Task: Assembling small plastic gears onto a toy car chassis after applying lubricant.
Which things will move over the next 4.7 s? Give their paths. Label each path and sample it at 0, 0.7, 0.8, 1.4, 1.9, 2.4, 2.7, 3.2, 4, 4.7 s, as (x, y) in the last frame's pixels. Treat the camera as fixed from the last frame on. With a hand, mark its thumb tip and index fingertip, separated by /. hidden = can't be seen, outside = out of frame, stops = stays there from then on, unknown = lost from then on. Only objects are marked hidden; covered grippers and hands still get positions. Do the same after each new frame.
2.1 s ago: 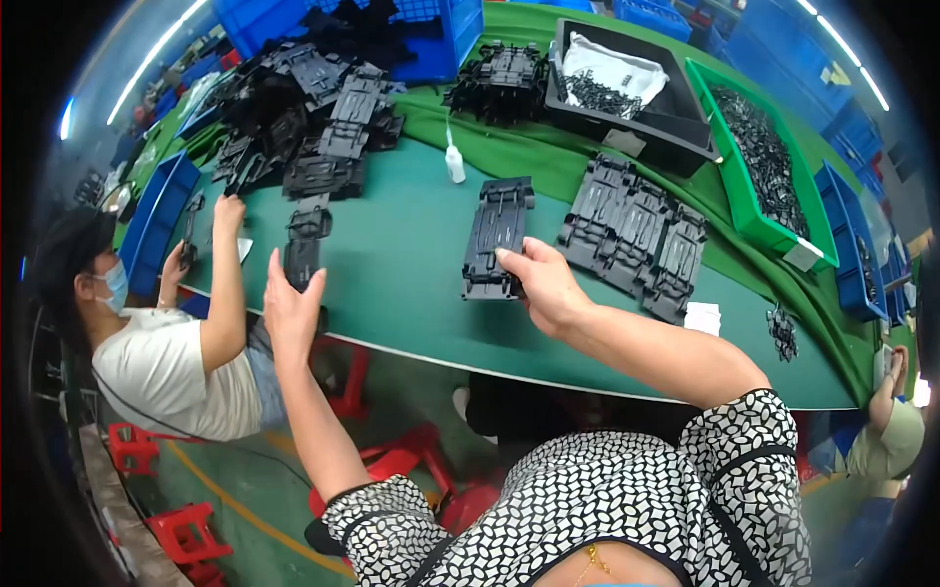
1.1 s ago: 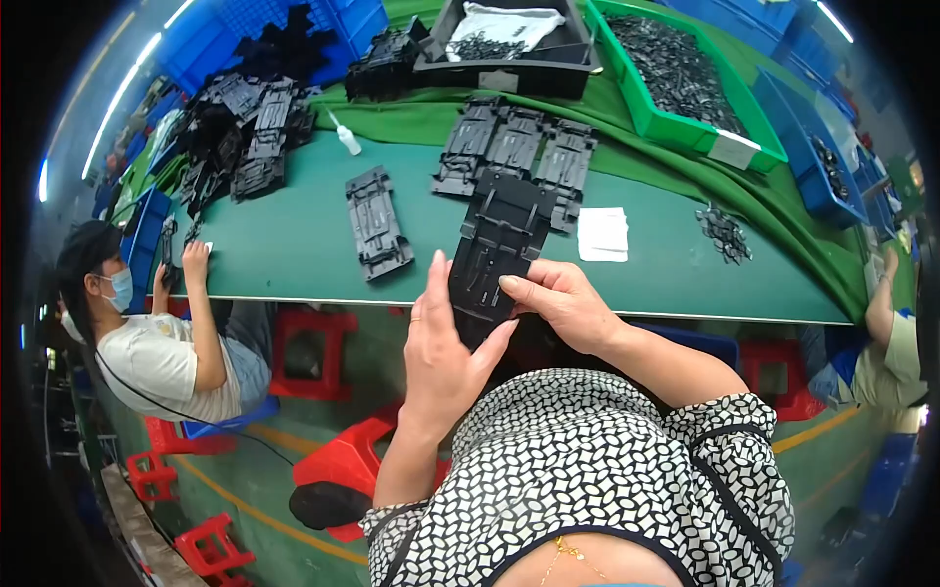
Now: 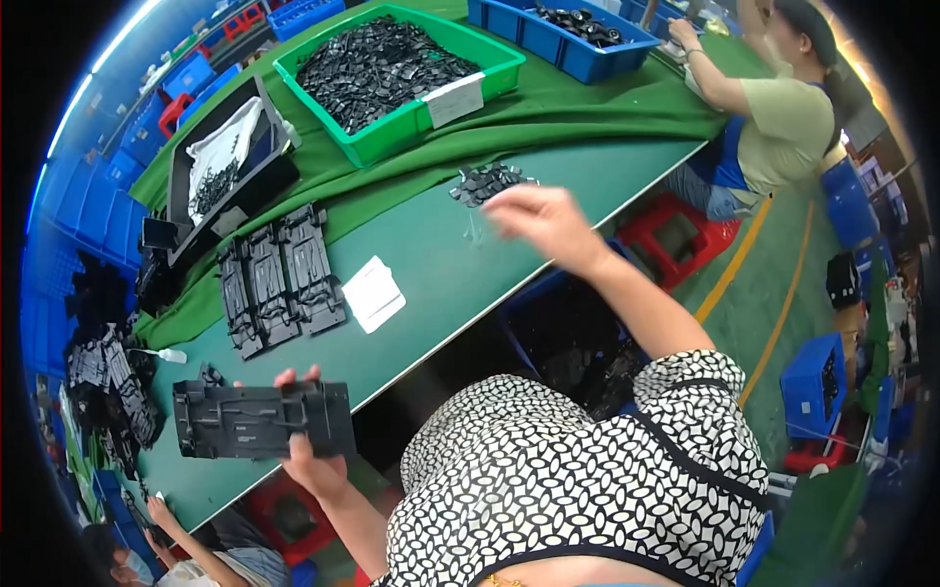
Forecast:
black toy car chassis: (264, 420) (301, 383) (298, 378) (291, 379) (287, 380) (290, 382) (292, 383) (295, 383) (300, 381) (280, 387)
small black plastic part: hidden (530, 191) (526, 185) (367, 288) (371, 292) (371, 291) (376, 287) (376, 292) (374, 294) (368, 358)
left hand: (295, 432)/(246, 380) (297, 397)/(290, 351) (291, 394)/(294, 346) (265, 415)/(319, 350) (263, 426)/(315, 351) unknown
right hand: (499, 224)/(487, 219) (536, 187)/(543, 182) (528, 182)/(533, 180) (378, 278)/(371, 276) (386, 283)/(380, 281) (385, 281)/(376, 279) (387, 278)/(382, 276) (389, 282)/(384, 278) (387, 285)/(382, 282) (400, 356)/(373, 347)

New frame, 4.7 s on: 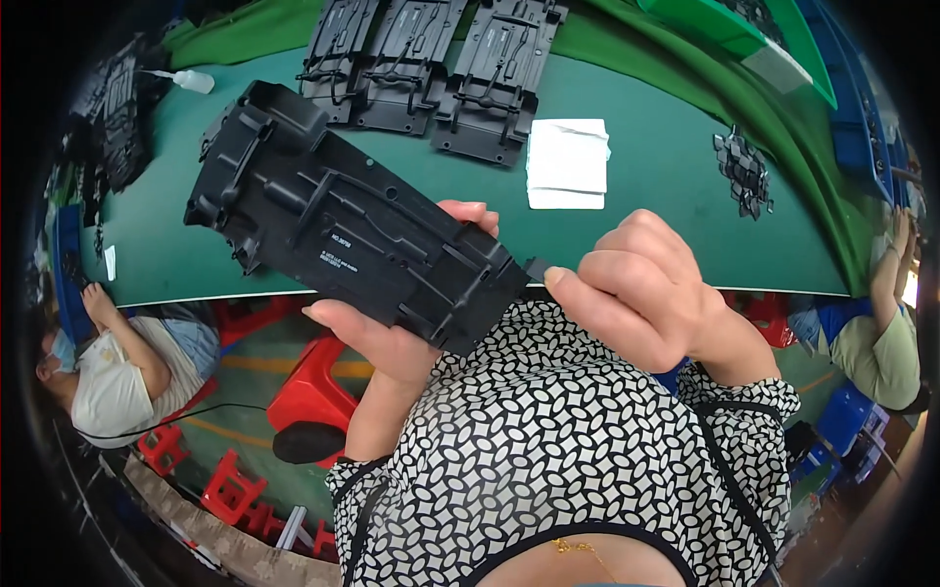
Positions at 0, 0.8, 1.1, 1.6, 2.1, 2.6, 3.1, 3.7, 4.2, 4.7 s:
black toy car chassis: (357, 227) (355, 235) (357, 233) (355, 240) (348, 357) (350, 349) (353, 363) (335, 340) (347, 383) (328, 318)
small black plastic part: (538, 270) (516, 277) (515, 273) (512, 275) (510, 276) (509, 264) (493, 266) (498, 264) (489, 276) (481, 271)
left hand: (280, 326)/(441, 195) (297, 377)/(444, 209) (308, 375)/(448, 210) (318, 384)/(464, 218) (370, 476)/(446, 244) (393, 475)/(447, 235) (385, 475)/(447, 242) (407, 422)/(445, 231) (474, 364)/(460, 271) (329, 422)/(427, 235)
right hand: (580, 297)/(570, 275) (550, 305)/(564, 303) (547, 305)/(571, 309) (547, 310)/(571, 314) (537, 304)/(529, 292) (526, 282)/(529, 265) (511, 274)/(518, 255) (519, 269)/(520, 261) (501, 291)/(512, 302) (509, 289)/(509, 292)

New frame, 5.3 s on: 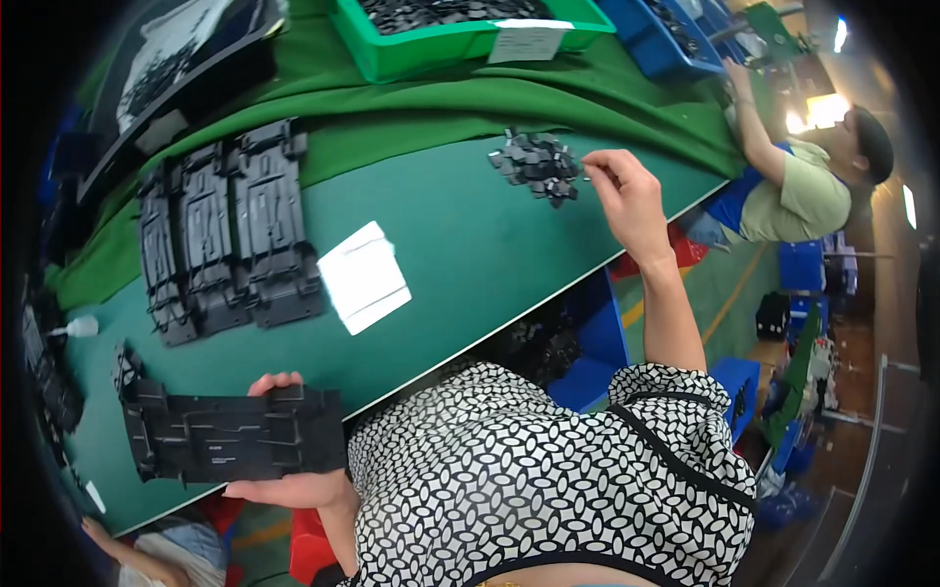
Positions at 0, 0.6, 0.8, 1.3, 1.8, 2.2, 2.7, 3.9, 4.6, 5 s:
black toy car chassis: (235, 434) (240, 417) (241, 414) (245, 413) (247, 415) (250, 404) (249, 416) (247, 421) (244, 422) (229, 435)
small black plastic part: hidden (569, 190) (569, 180) (570, 181) (584, 174) (462, 239) (381, 276) (382, 277) (373, 296) (405, 447)
left hand: (226, 493)/(255, 381) (225, 473)/(254, 367) (225, 472)/(251, 365) (229, 468)/(251, 365) (228, 469)/(246, 368) (240, 475)/(266, 358) (252, 481)/(265, 365) (250, 491)/(269, 366) (242, 488)/(269, 366) (238, 508)/(251, 362)
right hand: (590, 170)/(589, 163) (573, 198)/(574, 184) (574, 192)/(573, 178) (577, 189)/(577, 179) (591, 175)/(589, 163) (483, 235)/(479, 227) (415, 273)/(405, 267) (403, 266)/(400, 260) (401, 284)/(391, 283) (449, 435)/(420, 443)

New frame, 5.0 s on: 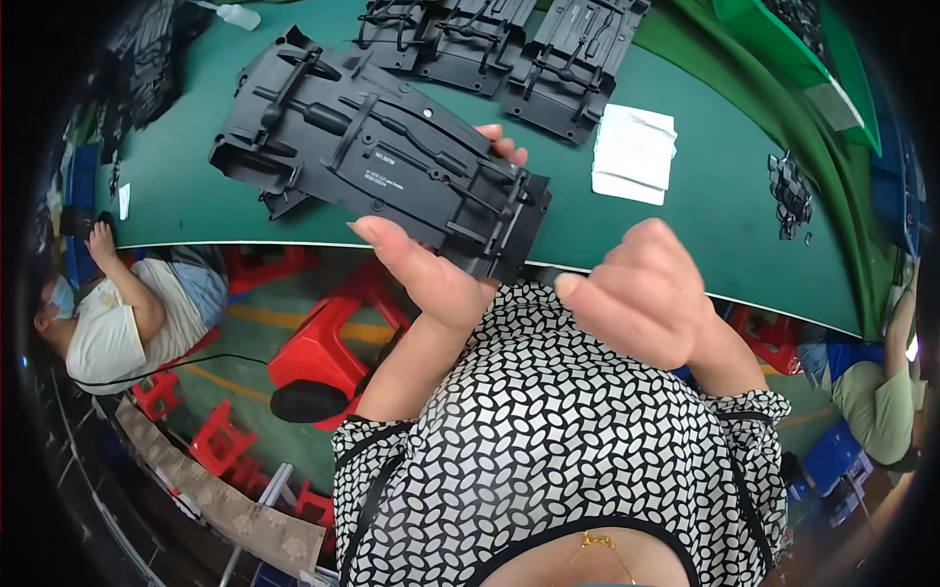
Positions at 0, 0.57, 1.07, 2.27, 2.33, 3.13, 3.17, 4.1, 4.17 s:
black toy car chassis: (385, 154) (360, 151) (381, 147) (418, 192) (413, 198) (379, 188) (378, 194) (392, 203) (389, 205)
small black plastic part: (548, 277) (493, 282) (495, 285) (538, 287) (535, 292) hidden hidden hidden hidden
left hand: (330, 225)/(455, 117) (314, 234)/(449, 133) (338, 228)/(457, 137) (441, 333)/(509, 140) (441, 340)/(509, 144) (332, 321)/(472, 136) (337, 334)/(479, 142) (347, 337)/(502, 146) (348, 335)/(499, 146)
right hand: (587, 296)/(577, 276) (537, 305)/(513, 292) (525, 303)/(520, 296) (548, 291)/(548, 307) (547, 294)/(549, 311) (579, 213)/(566, 225) (574, 209)/(560, 223) (571, 208)/(568, 229) (572, 208)/(568, 229)

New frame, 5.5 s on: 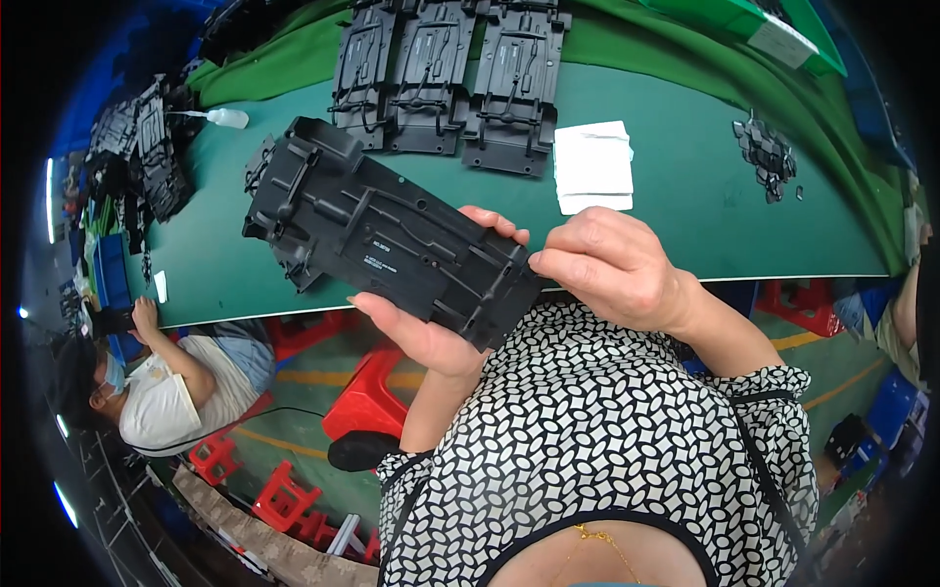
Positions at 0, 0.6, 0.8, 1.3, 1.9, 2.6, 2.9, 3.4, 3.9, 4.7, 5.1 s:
black toy car chassis: (391, 238) (400, 231) (404, 229) (402, 221) (398, 220) (394, 218) (394, 217) (394, 217) (391, 218) (393, 230) (395, 230)
small black plastic part: (529, 260) (567, 225) (577, 214) (603, 157) (584, 162) (577, 160) (580, 163) (573, 165) (573, 162) (532, 270) (534, 275)
left hand: (340, 308)/(443, 202) (341, 297)/(450, 198) (344, 289)/(441, 195) (354, 275)/(433, 190) (352, 278)/(435, 192) (352, 277)/(437, 191) (352, 276)/(437, 190) (351, 277)/(435, 190) (348, 277)/(432, 191) (347, 306)/(453, 204) (353, 312)/(460, 206)
right hand: (553, 267)/(543, 259) (575, 233)/(569, 227) (595, 214)/(586, 210) (619, 159)/(622, 156) (599, 168)/(601, 162) (595, 161)/(596, 156) (598, 167)/(601, 162) (596, 167)/(595, 159) (595, 167)/(597, 161) (569, 281)/(547, 276) (566, 282)/(551, 283)

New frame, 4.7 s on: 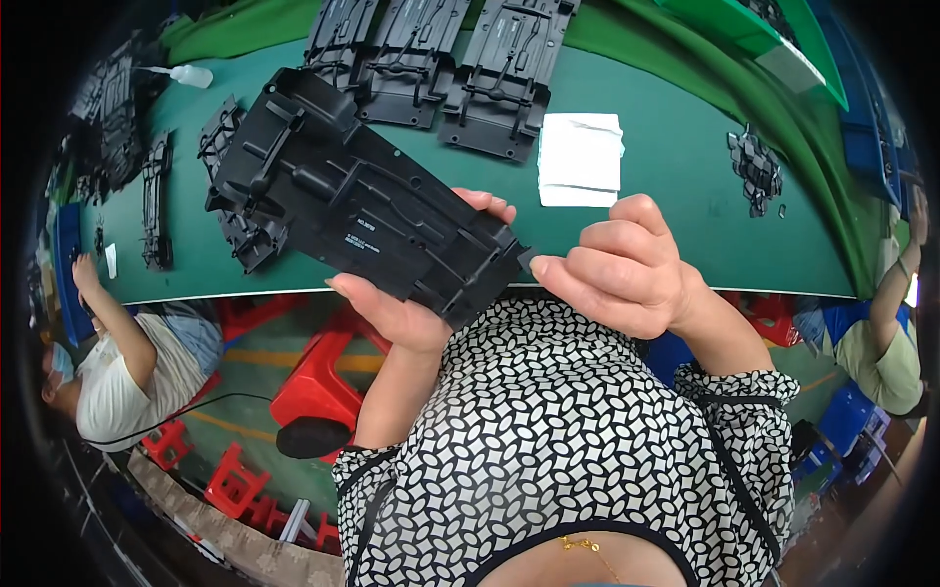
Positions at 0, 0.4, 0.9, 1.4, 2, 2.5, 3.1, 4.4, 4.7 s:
black toy car chassis: (370, 203) (373, 203) (358, 239) (343, 281) (363, 343) (366, 328) (368, 329) (325, 239) (329, 236)
right hand: (565, 275)/(548, 269) (560, 275)/(548, 276) (565, 288)/(551, 286) (558, 280)/(552, 284) (525, 278)/(534, 300) (531, 274)/(539, 290) (527, 274)/(534, 289) (489, 304)/(491, 321) (493, 307)/(495, 322)

